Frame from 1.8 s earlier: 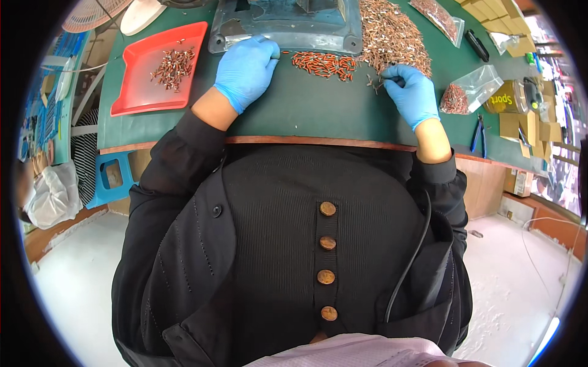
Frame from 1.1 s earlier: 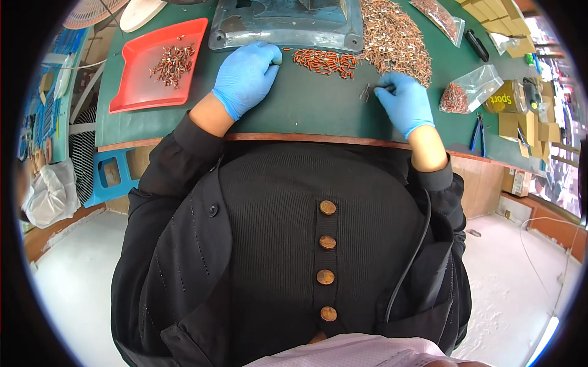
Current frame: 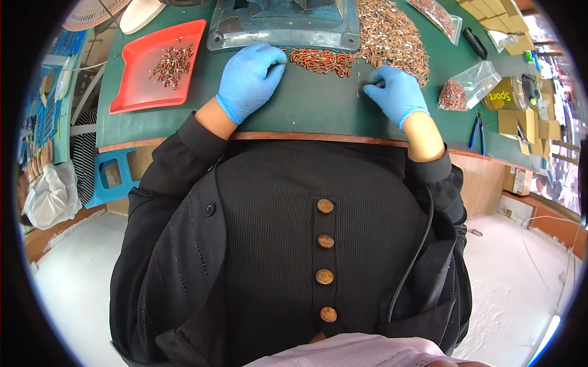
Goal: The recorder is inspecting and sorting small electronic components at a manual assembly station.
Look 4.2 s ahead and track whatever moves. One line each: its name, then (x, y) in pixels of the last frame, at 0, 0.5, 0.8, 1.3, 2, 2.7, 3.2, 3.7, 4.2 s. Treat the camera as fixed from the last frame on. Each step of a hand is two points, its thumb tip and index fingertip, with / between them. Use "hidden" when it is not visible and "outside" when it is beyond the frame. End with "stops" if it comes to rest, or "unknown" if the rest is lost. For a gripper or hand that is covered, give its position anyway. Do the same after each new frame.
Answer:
small red coil: hidden (321, 72) (332, 78) (325, 83) (273, 54) (312, 63) (318, 56) (310, 37) outside
thin copper terminal strip: (365, 83) (349, 70) (338, 78) (329, 84) (318, 92) (328, 68) (322, 54) (313, 27) outside
left hand: (281, 65)/(281, 61) (315, 80)/(317, 65) (330, 90)/(333, 73) (319, 90)/(322, 83) (268, 54)/(268, 47) (300, 61)/(312, 54) (303, 57)/(311, 50) (303, 43)/(302, 35) outside
right hand: (370, 87)/(375, 82) (356, 74)/(352, 67) (344, 79)/(341, 73) (334, 89)/(331, 81) (326, 97)/(328, 93) (331, 73)/(334, 67) (324, 62)/(329, 56) (318, 30)/(318, 28) outside

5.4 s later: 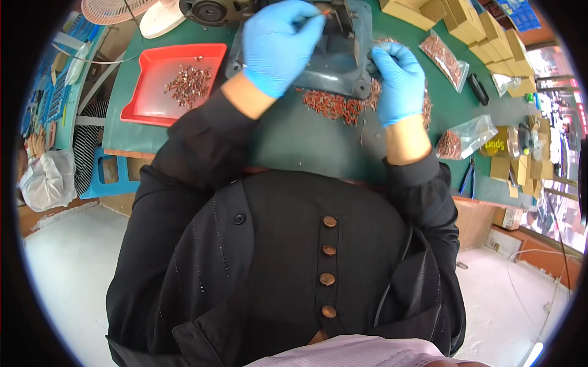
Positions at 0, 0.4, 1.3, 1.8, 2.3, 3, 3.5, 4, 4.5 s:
small red coil: (325, 13) (187, 76) hidden hidden hidden hidden hidden hidden hidden
thin copper terminal strip: (331, 11) (191, 76) hidden hidden hidden hidden hidden hidden hidden
small red coil: hidden (295, 87) (295, 88) (292, 91) (337, 103) (332, 78) (329, 3) (332, 0) (334, 0)
thin copper terminal strip: hidden hidden (369, 122) (364, 119) (346, 102) (341, 71) (337, 3) stops
left hand: (315, 17)/(311, 15) (185, 73)/(181, 70) (292, 89)/(291, 86) (289, 91)/(288, 87) (331, 115)/(333, 103) (327, 86)/(327, 78) (324, 9)/(321, 7) outside outside
right hand: (374, 50)/(374, 48) (381, 132)/(383, 126) (376, 128)/(371, 121) (367, 126)/(366, 118) (351, 109)/(352, 102) (341, 77)/(346, 74) (338, 12)/(340, 13) stops

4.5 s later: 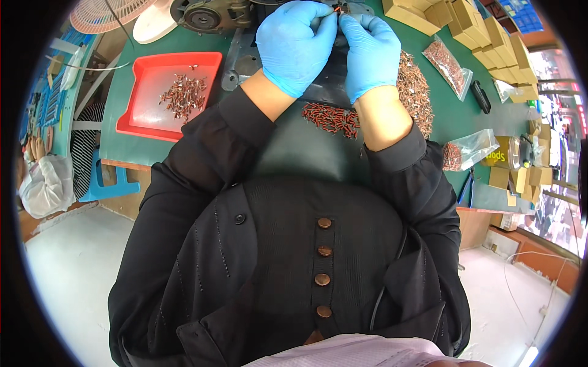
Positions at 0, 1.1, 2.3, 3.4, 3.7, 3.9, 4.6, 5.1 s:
small red coil: hidden hidden (342, 134) (341, 128) (330, 105) (328, 83) (333, 10) (336, 10)
thin copper terminal strip: hidden (362, 144) (349, 135) (345, 119) (337, 94) (334, 72) (339, 9) (340, 10)
left hand: (342, 10)/(339, 8) (280, 105)/(281, 100) (332, 139)/(339, 130) (334, 141)/(336, 124) (322, 114)/(324, 106) (322, 90)/(321, 85) (330, 18)/(327, 17) (330, 17)/(327, 11)
right hand: (344, 20)/(342, 23) (362, 149)/(369, 145) (356, 138)/(349, 133) (350, 125)/(352, 119) (340, 101)/(343, 97) (339, 80)/(341, 76) (343, 18)/(342, 22) (342, 19)/(341, 23)

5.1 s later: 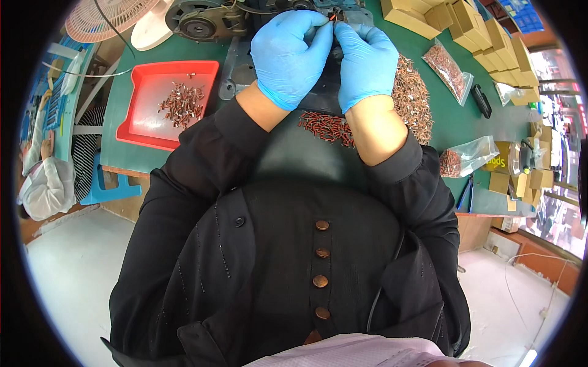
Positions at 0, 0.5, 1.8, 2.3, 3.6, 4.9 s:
small red coil: (332, 17) (326, 28) hidden hidden hidden hidden
small red coil: hidden hidden (304, 126) (300, 126) (327, 115) (327, 25)
thin copper terminal strip: hidden hidden (360, 146) (359, 149) (333, 103) (335, 21)
left hand: (326, 25)/(323, 19) (316, 37)/(313, 32) (297, 124)/(299, 120) (293, 127)/(293, 120) (322, 123)/(324, 112) (327, 29)/(321, 27)
right hand: (339, 26)/(338, 30) (371, 59)/(367, 59) (367, 148)/(372, 146) (364, 149)/(362, 142) (335, 106)/(337, 100) (343, 28)/(346, 30)

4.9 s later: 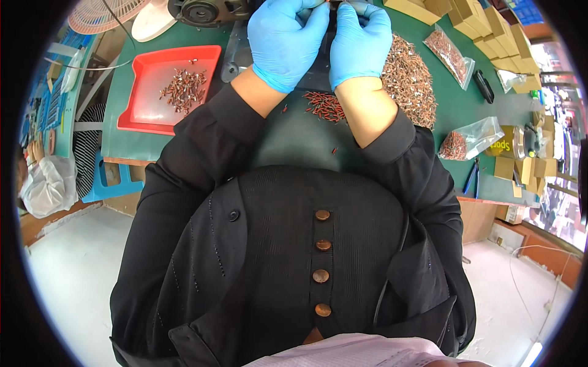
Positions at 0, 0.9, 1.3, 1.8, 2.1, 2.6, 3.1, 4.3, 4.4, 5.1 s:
small red coil: (329, 3) outside outside (250, 43) (181, 76) hidden hidden hidden hidden hidden
thin copper terminal strip: (336, 2) outside outside (256, 41) (185, 75) hidden hidden hidden hidden hidden
small red coil: (334, 150) (334, 150) (334, 150) (334, 150) (334, 150) (334, 150) (334, 150) (340, 138) (341, 139) (352, 146)
thin copper terminal strip: hidden hidden hidden hidden hidden (376, 124) (360, 145) (360, 146) (360, 145) (353, 139)
left hand: (329, 7)/(323, 5) outside (333, 4)/(328, 2) (241, 50)/(238, 46) (181, 77)/(179, 73) (333, 130)/(336, 122) (334, 129)/(337, 122) (334, 136)/(334, 132) (335, 139)/(338, 134) (341, 146)/(344, 139)
right hand: (344, 9)/(347, 10) (341, 8)/(341, 10) (341, 8)/(339, 11) (398, 97)/(398, 93) (391, 122)/(392, 116) (384, 127)/(387, 123) (366, 144)/(368, 135) (369, 140)/(370, 135) (367, 142)/(367, 136) (355, 143)/(354, 142)

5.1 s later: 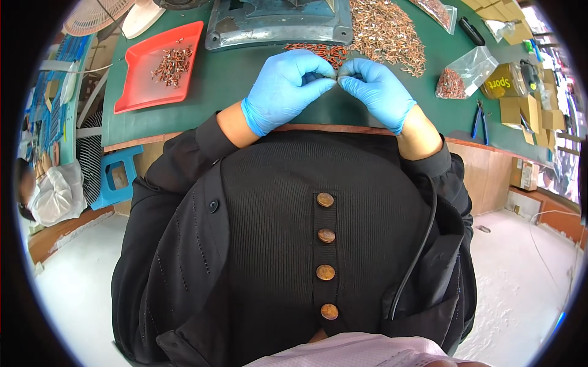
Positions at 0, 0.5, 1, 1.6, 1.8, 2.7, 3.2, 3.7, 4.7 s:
small red coil: (335, 79) (328, 70) (323, 61) (313, 49) (306, 36) outside outside outside outside
thin copper terminal strip: (339, 79) (331, 76) (331, 65) (318, 44) (311, 29) outside outside outside outside
left hand: (326, 84)/(327, 76) (321, 73)/(325, 68) (314, 66)/(320, 62) (310, 63)/(309, 43) (301, 49)/(298, 38) outside outside outside outside
right hand: (341, 82)/(340, 82) (334, 80)/(341, 70) (340, 75)/(344, 67) (319, 48)/(323, 46) (314, 35)/(318, 33) outside outside outside (376, 16)/(373, 17)

